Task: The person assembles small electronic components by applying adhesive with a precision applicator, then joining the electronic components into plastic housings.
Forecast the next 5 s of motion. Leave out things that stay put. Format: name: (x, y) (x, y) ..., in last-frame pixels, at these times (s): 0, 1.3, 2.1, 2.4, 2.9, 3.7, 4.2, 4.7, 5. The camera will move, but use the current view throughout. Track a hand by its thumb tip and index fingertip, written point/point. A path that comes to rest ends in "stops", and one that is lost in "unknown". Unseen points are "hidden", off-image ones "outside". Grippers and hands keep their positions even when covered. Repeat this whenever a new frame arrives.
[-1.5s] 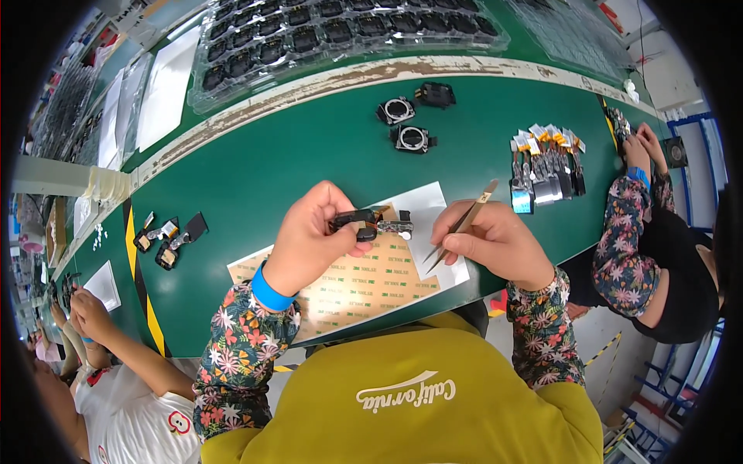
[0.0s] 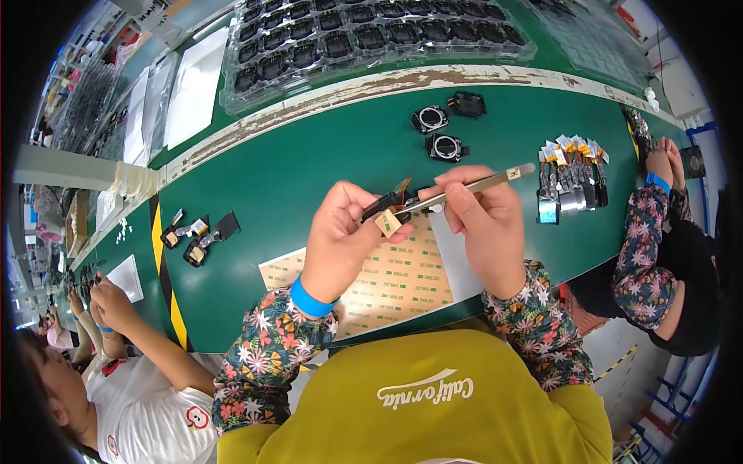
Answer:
metal tweezers: (470, 188) (405, 207) (396, 211) (386, 258) (355, 254) (473, 199) (530, 171) (480, 129) (459, 176)
black watch housing with attached electronics: (383, 206) (390, 213) (390, 212) (255, 210) hidden hidden (197, 253) stops
black watch housing: (446, 147) (446, 147) (446, 147) (446, 147) (446, 147) (339, 164) (364, 193) (383, 196) (384, 199)
circuit board with display and battery: hidden hidden hidden hidden hidden hidden hidden (443, 173) (424, 171)
small tan adhesive pad: (388, 223) (392, 224) (386, 220) hidden hidden hidden (197, 254) stops
left hand: (385, 211)/(378, 205) (387, 223)/(380, 206) (377, 219)/(379, 200) (257, 219)/(252, 201) (255, 180)/(247, 161) (333, 164)/(343, 147) (350, 191)/(367, 174) (372, 208)/(383, 183) (376, 211)/(387, 186)
right hand: (455, 183)/(440, 181) (412, 217)/(414, 197) (403, 219)/(411, 202) (401, 252)/(394, 236) (379, 257)/(375, 235) (477, 206)/(481, 199) (540, 178)/(545, 177) (446, 148)/(448, 154) (432, 189)/(422, 166)

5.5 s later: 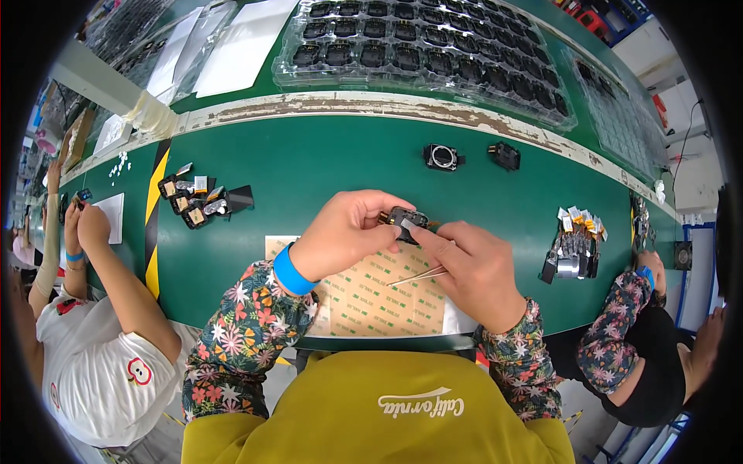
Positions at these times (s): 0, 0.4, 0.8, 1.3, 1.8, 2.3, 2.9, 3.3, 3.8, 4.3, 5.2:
metal tweezers: (427, 274) (420, 278) (412, 276) (427, 265) (505, 240) (498, 226) (486, 206) (494, 213) (489, 212) (494, 226) (494, 287)
black watch housing: (407, 223) (408, 226) (404, 226) (387, 225) (399, 233) (398, 220) (400, 220) (403, 221) (399, 214) stops
circuit board with display and battery: (433, 227) (432, 232) (434, 240) (434, 239) (435, 238) (430, 216) (433, 217) (434, 214) (434, 209) (435, 208) (437, 214)
small tan adhesive pad: hidden hidden hidden hidden hidden hidden (436, 246) (441, 251) (418, 234) (413, 226) (407, 227)
left hand: (394, 231)/(415, 211) (393, 234)/(413, 216) (389, 235)/(407, 220) (386, 230)/(387, 224) (397, 236)/(397, 227) (391, 221)/(395, 214) stops
right hand: (436, 256)/(421, 232) (433, 262)/(419, 235) (430, 259)/(413, 235) (433, 253)/(414, 235) (485, 243)/(475, 252) (479, 227)/(473, 226) (464, 213)/(460, 215) (480, 210)/(471, 215) (489, 204)/(473, 195) (468, 217)/(459, 207) (448, 258)/(452, 245)

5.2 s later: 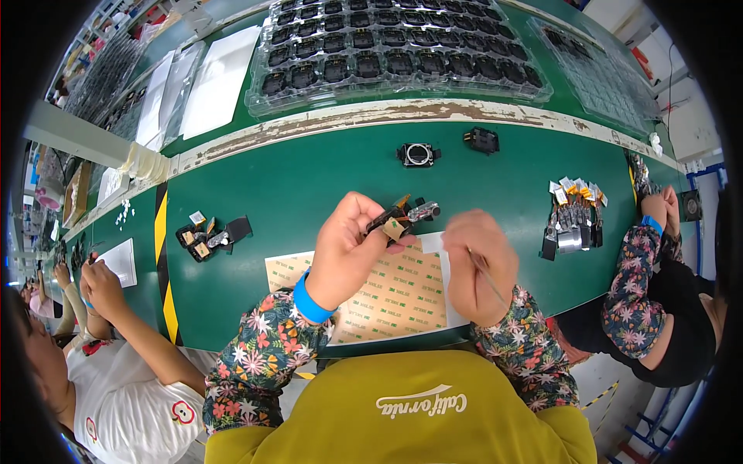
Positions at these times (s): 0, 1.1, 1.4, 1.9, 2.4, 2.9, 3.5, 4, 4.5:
metal tweezers: (484, 273) (427, 232) (375, 263) (364, 270) (476, 216) (545, 217) (553, 192) (431, 238) (407, 265)
black watch housing: (384, 219) (353, 216) (224, 243) (219, 247) (215, 251) stops
black watch housing: (418, 154) (418, 154) (418, 154) (418, 154) (377, 194) (372, 227) (382, 227) (390, 230) (390, 227)
circuit board with display and battery: (421, 211) (391, 211) (254, 233) (246, 236) (238, 240) (231, 243) stops
circuit board with display and battery: hidden hidden hidden hidden hidden hidden (520, 203) (425, 226) (420, 228)
small tan adhesive pad: (394, 229) (359, 220) hidden hidden hidden (212, 255) stops
left hand: (386, 229)/(384, 216) (358, 221)/(356, 201) (231, 244)/(227, 242) (371, 173)/(379, 149) (375, 184)/(379, 175) (360, 209)/(379, 212) (380, 234)/(394, 211) (385, 241)/(396, 213) (378, 246)/(395, 215)
right hand: (434, 251)/(432, 238) (416, 241)/(426, 221) (388, 271)/(390, 253) (383, 276)/(386, 259) (493, 218)/(506, 219) (557, 226)/(566, 222) (526, 202)/(531, 207) (437, 233)/(416, 210) (435, 254)/(401, 232)

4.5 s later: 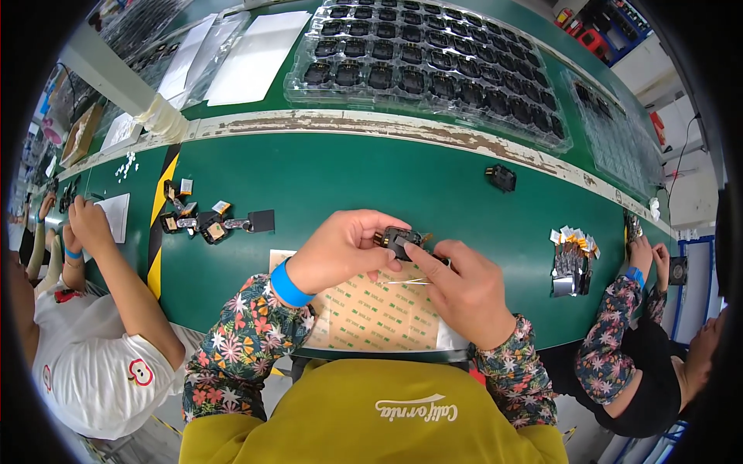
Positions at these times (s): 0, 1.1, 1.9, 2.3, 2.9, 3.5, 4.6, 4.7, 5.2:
metal tweezers: (412, 281) hidden (487, 244) (471, 241) (496, 233) (490, 240) (482, 271) (465, 276) (444, 251)
black watch housing: (402, 241) (391, 249) (406, 290) (404, 295) (410, 298) (405, 241) stops
circuit board with display and battery: (431, 248) (420, 265) (413, 313) (403, 323) (414, 323) (436, 247) stops
small tan adhesive pad: hidden hidden hidden (431, 283) (447, 273) (411, 255) (407, 253) stops
left hand: (387, 257)/(408, 231) (384, 254)/(391, 247) (392, 289)/(412, 280) (391, 293)/(410, 287) (395, 294)/(412, 290) (401, 250)/(404, 238) stops
right hand: (439, 275)/(414, 248) (430, 279)/(404, 258) (465, 255)/(463, 253) (449, 256)/(450, 249) (478, 234)/(474, 234) (470, 238)/(466, 225) (447, 262)/(451, 250) (442, 267)/(446, 254) (443, 257)/(448, 238)

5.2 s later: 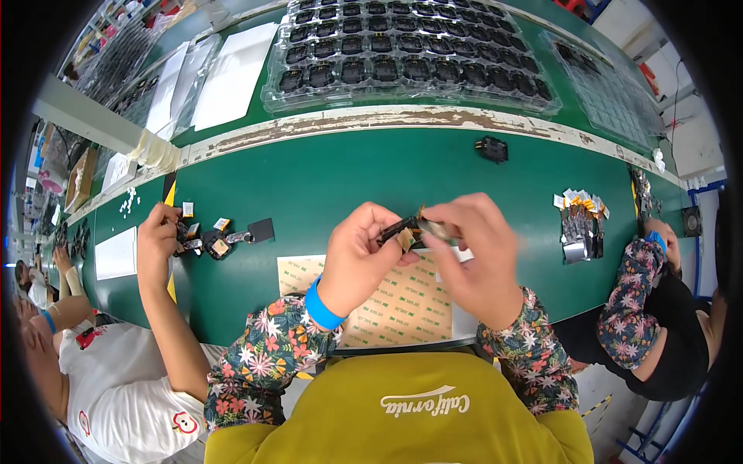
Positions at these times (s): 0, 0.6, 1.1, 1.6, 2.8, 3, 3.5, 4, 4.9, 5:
metal tweezers: (439, 232) (420, 218) (434, 233) (388, 253) stops
black watch housing: (398, 230) (411, 235) (389, 225) (234, 257) (211, 289) (211, 289) (211, 289) (211, 289) hidden hidden
circuit board with display and battery: (436, 232) (440, 235) (428, 225) (262, 245) (231, 277) (231, 277) (231, 277) (231, 277) hidden hidden
small tan adhesive pad: (405, 239) (406, 241) (391, 229) hidden (211, 291) (211, 291) (211, 291) (211, 291) hidden hidden
left hand: (400, 241)/(401, 226) (403, 245)/(407, 232) (395, 234)/(403, 211) (241, 259)/(240, 246) (191, 279)/(187, 256) (172, 244)/(171, 221) (190, 252)/(184, 238) (191, 231)/(182, 238) (218, 263)/(211, 234) (210, 243)/(201, 218)
right hand: (440, 238)/(440, 218) (425, 238)/(429, 222) (421, 231)/(432, 214) (400, 263)/(405, 254) stops

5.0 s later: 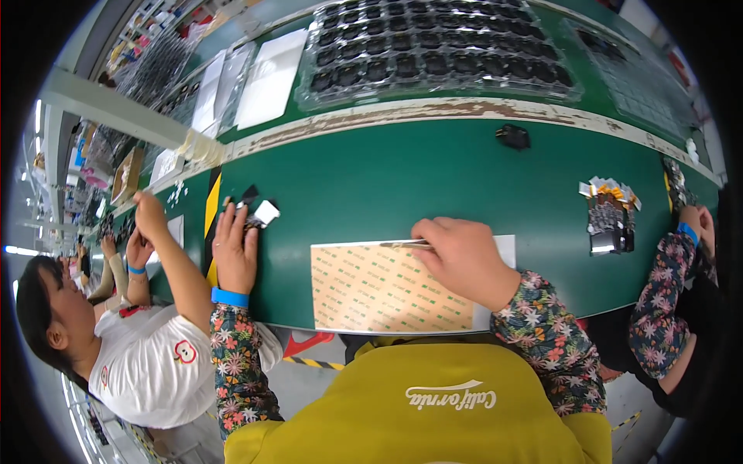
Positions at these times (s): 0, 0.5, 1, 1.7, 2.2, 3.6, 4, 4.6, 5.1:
metal tweezers: (409, 244) (397, 235) (435, 230) (590, 207) (548, 159) (441, 238) (433, 242) (548, 181) (528, 210)
black watch housing: (513, 137) (513, 137) (489, 129) (440, 205) (449, 207) (440, 207) (435, 210) (426, 209) (426, 207)
circuit board with display and battery: hidden hidden hidden hidden (533, 178) (469, 216) (462, 219) (453, 224) (458, 219)
left hand: (251, 231)/(243, 208) (443, 134)/(456, 116) (479, 129)/(477, 129) (436, 208)/(445, 195) (437, 213)/(449, 197) (426, 216)/(446, 202) (427, 214)/(436, 210) (421, 212)/(423, 207) (423, 209)/(421, 204)
right hand: (420, 252)/(425, 241) (426, 241)/(426, 230) (459, 232)/(460, 223) (592, 219)/(599, 215) (537, 172)/(538, 176) (472, 233)/(449, 212) (467, 235)/(443, 216) (535, 185)/(520, 185) (510, 220)/(508, 220)

